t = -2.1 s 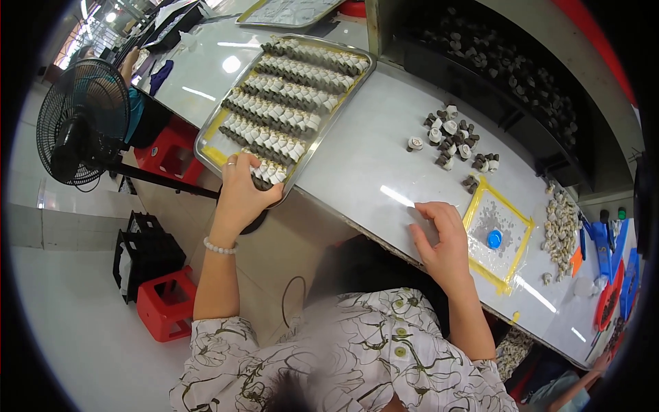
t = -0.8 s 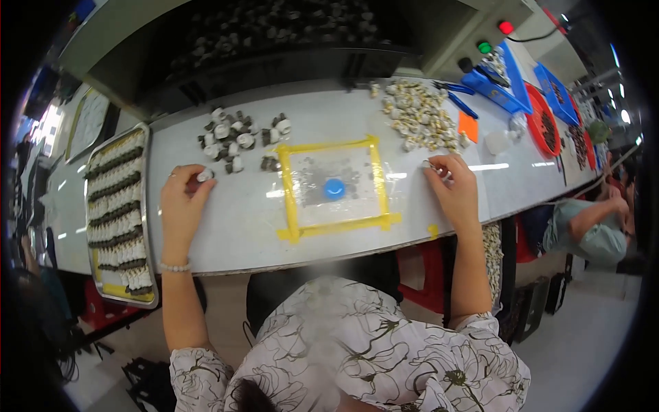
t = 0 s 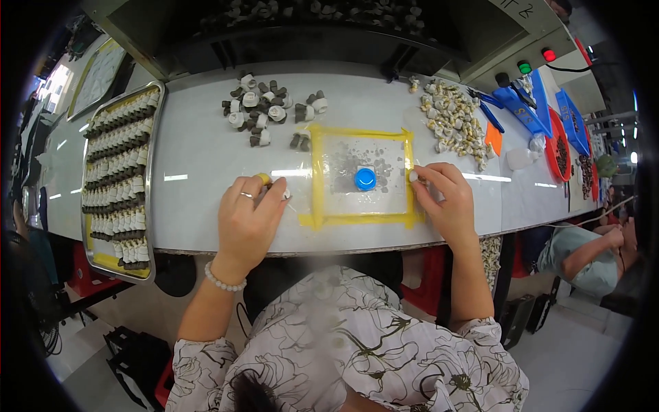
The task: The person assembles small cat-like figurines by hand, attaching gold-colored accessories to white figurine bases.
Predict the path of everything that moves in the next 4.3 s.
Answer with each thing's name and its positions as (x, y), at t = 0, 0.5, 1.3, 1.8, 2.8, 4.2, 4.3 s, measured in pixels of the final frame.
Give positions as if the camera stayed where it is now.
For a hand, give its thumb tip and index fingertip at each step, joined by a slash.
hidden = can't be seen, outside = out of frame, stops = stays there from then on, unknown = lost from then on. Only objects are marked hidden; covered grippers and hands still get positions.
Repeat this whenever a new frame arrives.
white figurine base with dark legs: (283, 194) (281, 208) (343, 198) (340, 201) (222, 200) stops
white figurine base with dark legs: (301, 142) (301, 142) (301, 142) (301, 142) (301, 142) (338, 195) (338, 195)
white and gold figurine top: (414, 176) (370, 178) (373, 173) (358, 198) (237, 187) stops
white and gold figurine top: hidden hidden hidden hidden (443, 145) (367, 178) (369, 178)
left hand: (282, 203)/(284, 184) (286, 221)/(280, 194) (333, 208)/(338, 190) (332, 210)/(337, 193) (239, 207)/(227, 188) (327, 208)/(331, 186) (327, 207)/(330, 185)
right hand: (419, 184)/(419, 170) (379, 184)/(373, 171) (382, 183)/(376, 165) (366, 206)/(357, 186) (448, 152)/(444, 139) (382, 184)/(372, 170) (383, 185)/(373, 170)

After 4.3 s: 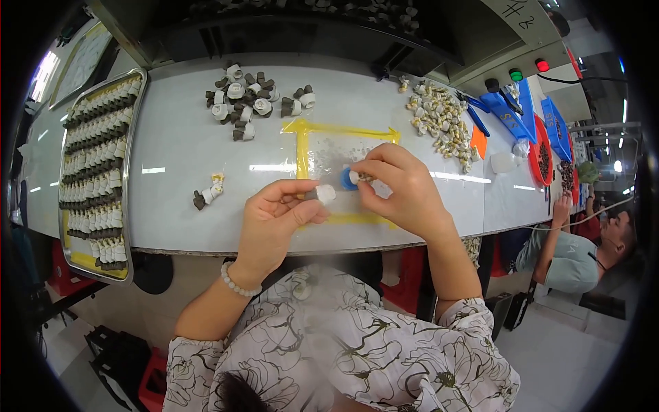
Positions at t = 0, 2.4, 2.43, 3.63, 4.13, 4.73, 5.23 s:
white figurine base with dark legs: (322, 194) hidden hidden (201, 201) stops
white figurine base with dark legs: (244, 132) (244, 132) (247, 131) (303, 206) (323, 199) (329, 204) (329, 210)
white and gold figurine top: (355, 177) hidden hidden (212, 188) stops
white and gold figurine top: hidden (401, 177) (400, 176) (355, 176) (356, 175) (343, 201) (342, 209)
left hand: (311, 206)/(315, 183) (240, 162)/(232, 133) (245, 157)/(241, 128) (307, 221)/(308, 191) (318, 212)/(319, 180) (318, 213)/(322, 192) (320, 218)/(327, 200)
right hand: (369, 184)/(359, 169) (403, 189)/(401, 172) (403, 188)/(400, 171) (364, 182)/(355, 166) (368, 185)/(357, 165) (346, 210)/(336, 186) (352, 218)/(341, 195)

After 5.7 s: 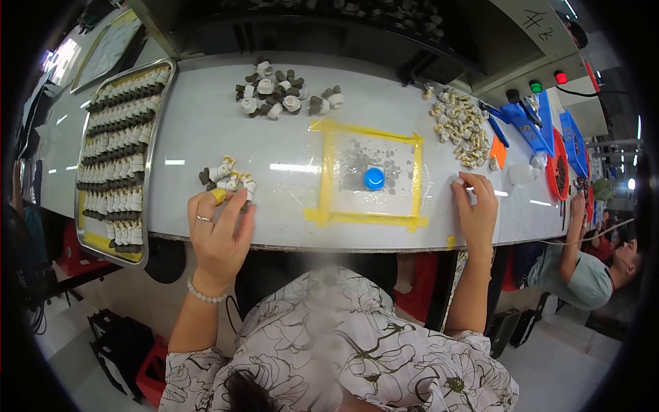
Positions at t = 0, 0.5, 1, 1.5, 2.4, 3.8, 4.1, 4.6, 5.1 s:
white figurine base with dark legs: (245, 198) (259, 195) (259, 195) (259, 195) (259, 195) hidden (245, 188) stops
white figurine base with dark legs: (272, 110) (273, 113) (269, 133) (327, 190) (353, 205) (296, 209) (273, 211) (249, 203) (250, 198)
white and gold figurine top: (234, 180) (234, 180) (234, 180) (234, 180) (234, 180) (234, 180) (232, 172) (235, 166) (236, 167)
white and gold figurine top: (459, 182) (413, 184) (378, 177) (378, 176) (366, 205) (310, 204) (285, 205) (258, 194) (258, 193)
left hand: (246, 207)/(244, 190) (266, 128)/(271, 109) (273, 143)/(266, 126) (329, 210)/(327, 176) (348, 225)/(352, 195) (261, 209)/(266, 192) (240, 206)/(237, 187) (222, 191)/(223, 169) (237, 196)/(232, 173)
right hand: (456, 187)/(462, 176) (416, 193)/(417, 178) (385, 185)/(380, 171) (386, 185)/(381, 169) (368, 217)/(362, 195) (323, 208)/(312, 199) (300, 207)/(289, 200) (278, 205)/(264, 195) (277, 202)/(264, 193)

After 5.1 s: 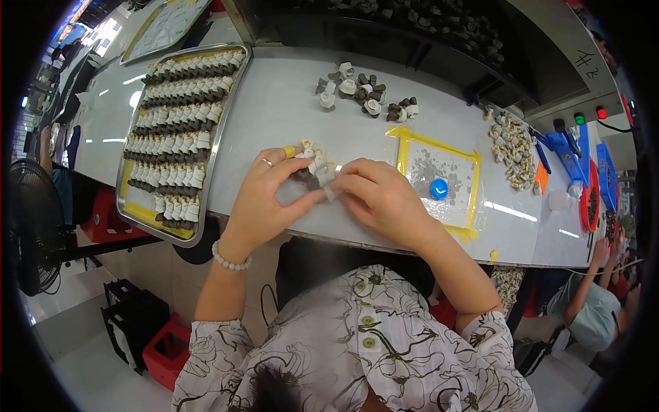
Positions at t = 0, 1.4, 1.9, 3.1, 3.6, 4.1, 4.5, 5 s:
white figurine base with dark legs: (326, 101) (326, 101) (326, 101) (318, 108) (337, 135) (390, 192) (399, 197) (406, 199)
white and gold figurine top: hidden hidden hidden hidden hidden (510, 182) (479, 202) (481, 193)
left hand: (310, 188)/(309, 165) (320, 199)/(302, 159) (146, 213)/(126, 203) (326, 116)/(325, 99) (332, 156)/(334, 130) (387, 203)/(391, 177) (396, 210)/(399, 177) (399, 214)/(405, 183)
right hand: (349, 199)/(339, 189) (365, 206)/(359, 184) (364, 206)/(357, 184) unknown

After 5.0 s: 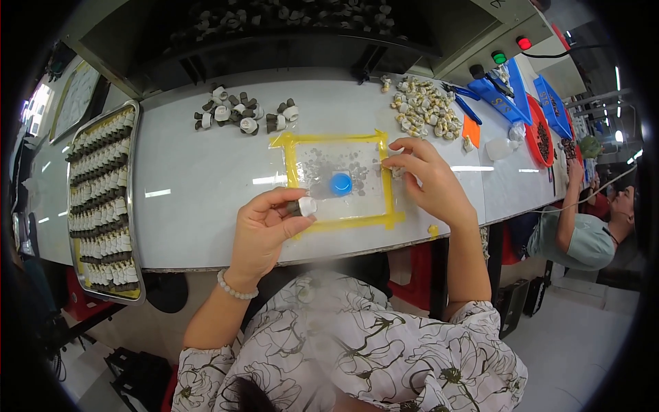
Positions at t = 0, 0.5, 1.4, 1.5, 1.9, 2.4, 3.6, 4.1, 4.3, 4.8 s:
white figurine base with dark legs: (304, 207) (303, 200) (308, 199) (307, 201) (313, 205) (314, 206) (193, 213) stops
white figurine base with dark legs: (276, 123) (276, 123) (276, 123) (276, 123) (276, 123) (276, 123) (276, 123) (292, 142) (298, 201) (305, 208)
white and gold figurine top: (396, 172) (373, 173) (344, 183) (343, 184) (343, 187) (327, 202) hidden hidden (203, 199) (203, 199)
white and gold figurine top: hidden hidden hidden hidden hidden hidden (400, 171) (384, 177) (386, 179) (377, 189)
left hand: (304, 223)/(301, 191) (295, 212)/(298, 188) (297, 211)/(299, 190) (297, 212)/(299, 190) (301, 215)/(303, 194) (302, 213)/(305, 196) (257, 167)/(254, 139) (285, 153)/(284, 137) (302, 214)/(295, 193) (310, 225)/(302, 194)
right hand: (408, 175)/(393, 164) (388, 179)/(382, 165) (358, 188)/(347, 177) (359, 188)/(347, 177) (356, 196)/(345, 176) (337, 212)/(326, 192) (408, 179)/(404, 165) (388, 183)/(387, 174) (388, 187)/(388, 174) (383, 195)/(379, 183)

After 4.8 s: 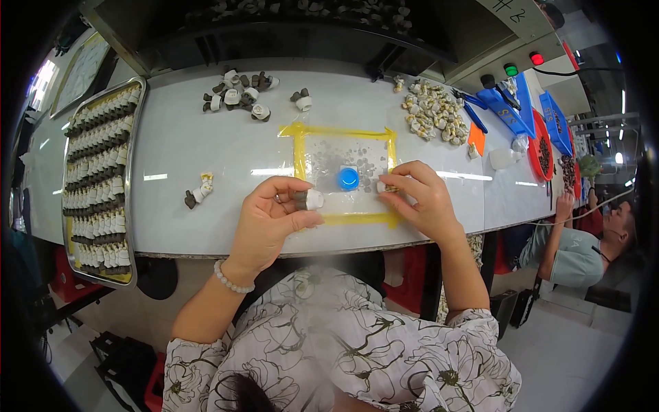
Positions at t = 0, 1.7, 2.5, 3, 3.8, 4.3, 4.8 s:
white figurine base with dark legs: (310, 200) (328, 212) hidden hidden (211, 209) stops
white figurine base with dark legs: (303, 102) (303, 102) (303, 102) (301, 137) (298, 203) (327, 197) (329, 204)
white and gold figurine top: (384, 186) (341, 210) hidden hidden (220, 193) stops
white and gold figurine top: hidden hidden (400, 173) (386, 172) (350, 178) (352, 186) (341, 201)
left hand: (314, 218)/(309, 186) (317, 219)/(321, 205) (241, 188)/(236, 160) (298, 113)/(311, 99) (296, 210)/(300, 187) (313, 204)/(318, 184) (316, 210)/(322, 193)
right hand: (388, 194)/(385, 182) (350, 212)/(344, 198) (408, 178)/(403, 168) (393, 180)/(386, 164) (359, 187)/(351, 170) (359, 197)/(352, 174) (345, 211)/(335, 189)

